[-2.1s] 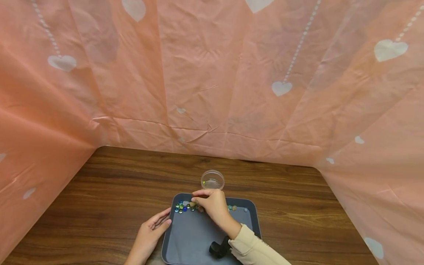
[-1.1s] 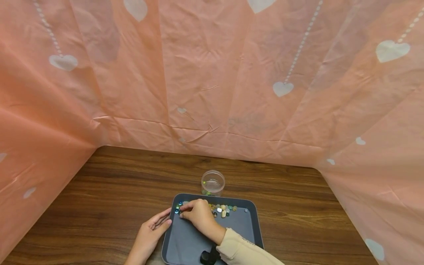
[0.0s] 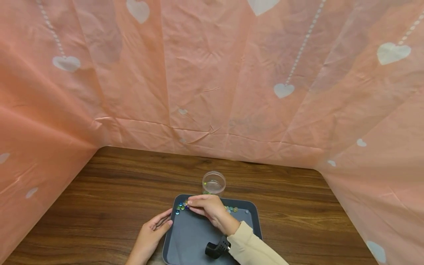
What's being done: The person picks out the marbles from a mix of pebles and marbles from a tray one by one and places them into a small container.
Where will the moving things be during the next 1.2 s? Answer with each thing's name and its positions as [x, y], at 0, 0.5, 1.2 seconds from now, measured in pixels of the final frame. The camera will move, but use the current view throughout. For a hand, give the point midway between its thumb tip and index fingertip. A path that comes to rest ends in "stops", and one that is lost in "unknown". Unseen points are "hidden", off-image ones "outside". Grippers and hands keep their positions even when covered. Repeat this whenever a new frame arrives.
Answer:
clear yellowish marble: [187, 202] [211, 185] hidden
right hand: [192, 201] [215, 186] unknown

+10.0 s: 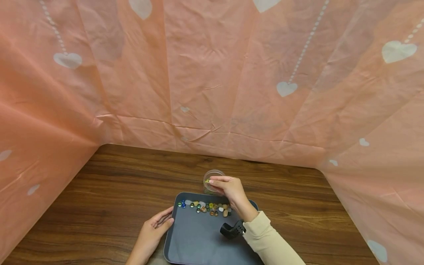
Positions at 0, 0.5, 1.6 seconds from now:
green marble: [208, 181] [216, 176] hidden

